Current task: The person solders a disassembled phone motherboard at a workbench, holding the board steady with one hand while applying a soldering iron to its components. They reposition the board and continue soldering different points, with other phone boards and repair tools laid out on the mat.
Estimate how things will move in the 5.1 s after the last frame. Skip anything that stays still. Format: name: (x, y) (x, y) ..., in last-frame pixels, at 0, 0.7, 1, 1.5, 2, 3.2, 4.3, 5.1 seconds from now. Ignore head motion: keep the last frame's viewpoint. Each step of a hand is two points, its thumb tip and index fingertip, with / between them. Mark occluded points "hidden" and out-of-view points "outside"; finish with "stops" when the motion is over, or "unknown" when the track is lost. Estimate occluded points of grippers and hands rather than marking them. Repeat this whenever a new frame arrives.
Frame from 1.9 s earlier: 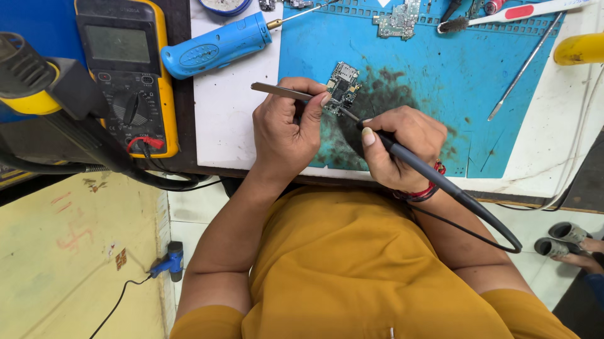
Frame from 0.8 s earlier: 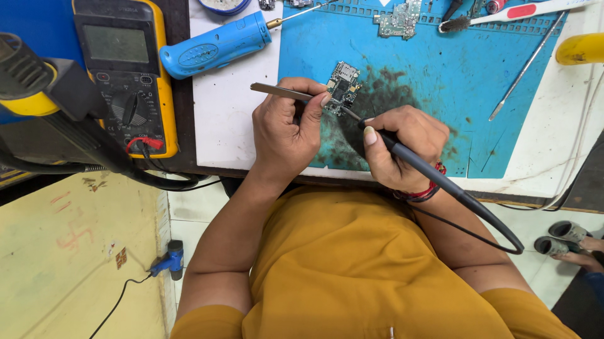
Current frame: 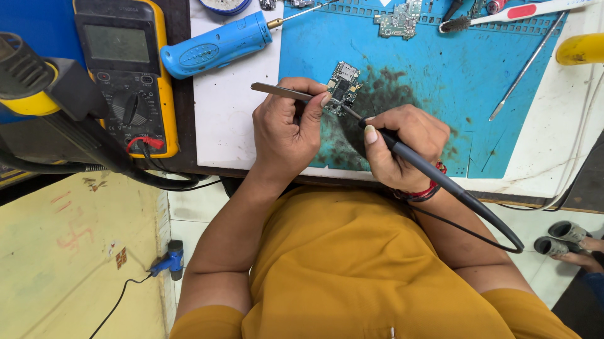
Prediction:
small dark phone motherboard: (342, 88) (341, 88) (340, 88) (331, 108) (342, 106) stops
dark gray corded soldering iron: (415, 162) (405, 152) (380, 135) (368, 135) (434, 146) (421, 155) stops
metal tweezers: (293, 94) (281, 99) (301, 109) (259, 95) (301, 103) (297, 104) stops
left hand: (327, 92)/(322, 90) (318, 96)/(312, 93) (328, 117)/(326, 114) (292, 89)/(285, 83) (334, 100)/(329, 96) (331, 97)/(325, 93) stops
right hand: (369, 124)/(377, 124) (381, 114)/(381, 101) (368, 106)/(360, 90) (355, 117)/(347, 88) (389, 113)/(392, 105) (377, 116)/(383, 116) stops

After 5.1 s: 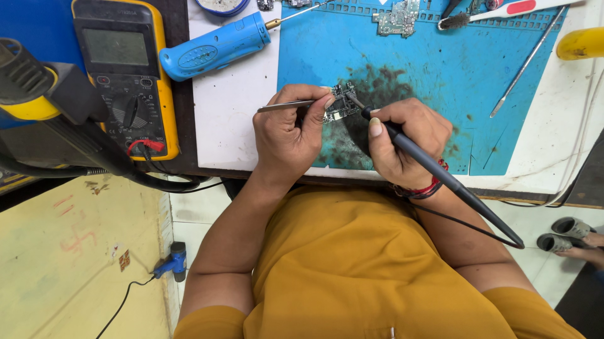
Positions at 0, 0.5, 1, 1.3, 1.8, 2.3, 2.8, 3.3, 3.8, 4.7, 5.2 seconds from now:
dark gray corded soldering iron: (420, 155) (420, 155) (419, 155) (377, 134) (405, 131) (420, 151) (413, 157) stops
metal tweezers: (295, 104) (295, 104) (293, 103) (284, 104) (266, 124) (276, 123) (303, 125) stops
left hand: (329, 96)/(322, 92) (330, 95)/(323, 92) (328, 97)/(321, 91) (319, 93)/(310, 89) (302, 105)/(291, 99) (317, 112)/(312, 103) (332, 112)/(322, 109) stops
right hand: (375, 116)/(381, 116) (377, 114)/(384, 115) (380, 113)/(384, 109) (355, 113)/(362, 94) (384, 99)/(407, 77) (376, 112)/(382, 112) (368, 119)/(381, 118) stops

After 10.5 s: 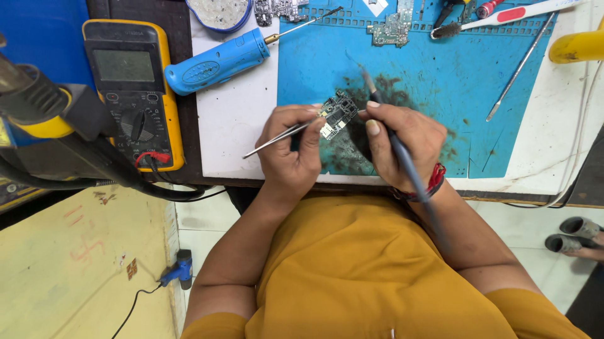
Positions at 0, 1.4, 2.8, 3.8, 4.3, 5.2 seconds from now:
dark gray corded soldering iron: (401, 153) (423, 160) (422, 160) (420, 158) stops
metal tweezers: (285, 135) (276, 104) (284, 107) (282, 106) (283, 105) (288, 107)
left hand: (321, 119)/(311, 115) (312, 99)/(304, 96) (318, 100)/(311, 98) (316, 99)/(307, 98) (316, 99)/(308, 98) (320, 102)/(313, 102)
right hand: (369, 118)/(371, 106) (370, 128)/(374, 120) stops

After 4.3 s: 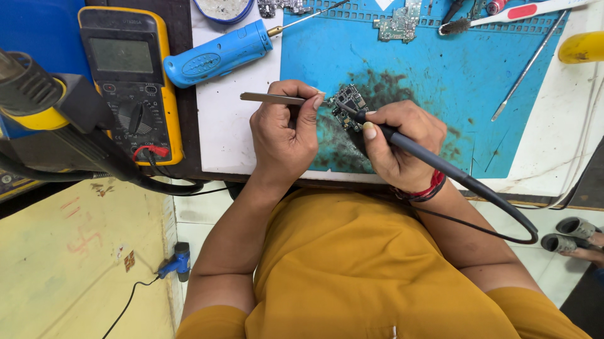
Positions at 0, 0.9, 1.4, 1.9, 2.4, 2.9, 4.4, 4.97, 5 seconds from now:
dark gray corded soldering iron: (422, 154) (422, 154) (424, 156) (429, 157) (429, 157) (432, 156) (429, 155) (370, 129) (374, 129)
metal tweezers: (285, 100) (290, 101) (291, 102) (291, 101) (292, 101) (292, 101) (293, 101) (271, 99) (273, 98)
left hand: (319, 94)/(310, 92) (322, 97)/(315, 97) (324, 98)/(317, 98) (324, 98)/(318, 98) (324, 98)/(318, 99) (325, 98)/(319, 100) (325, 99)/(318, 101) (306, 91)/(297, 88) (308, 90)/(299, 88)
right hand: (367, 120)/(376, 118) (367, 121)/(376, 118) (370, 120)/(379, 119) (374, 119)/(382, 120) (375, 120)/(382, 121) (376, 119)/(383, 121) (374, 118)/(381, 115) (364, 120)/(352, 93) (364, 118)/(356, 91)

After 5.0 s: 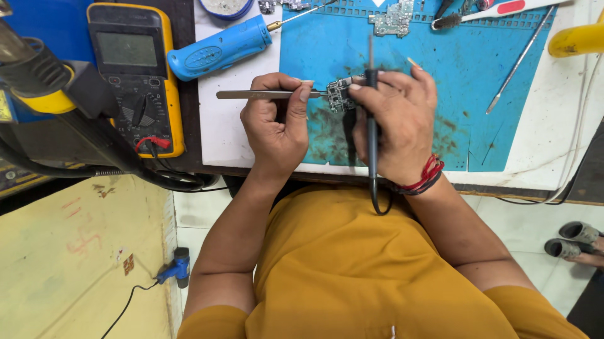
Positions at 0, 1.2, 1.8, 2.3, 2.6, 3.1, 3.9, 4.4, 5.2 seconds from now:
small dark phone motherboard: (343, 95) (343, 85) stops
dark gray corded soldering iron: (372, 124) (418, 164) (410, 160) (410, 160) (410, 160) (410, 161) (412, 160) (409, 161) (407, 161)
metal tweezers: (273, 94) (286, 94) stops
left hand: (307, 87)/(298, 85) (319, 89)/(311, 87) (320, 89)/(314, 88) stops
right hand: (362, 114)/(353, 87) (375, 124)/(382, 126) (368, 123)/(377, 124) stops

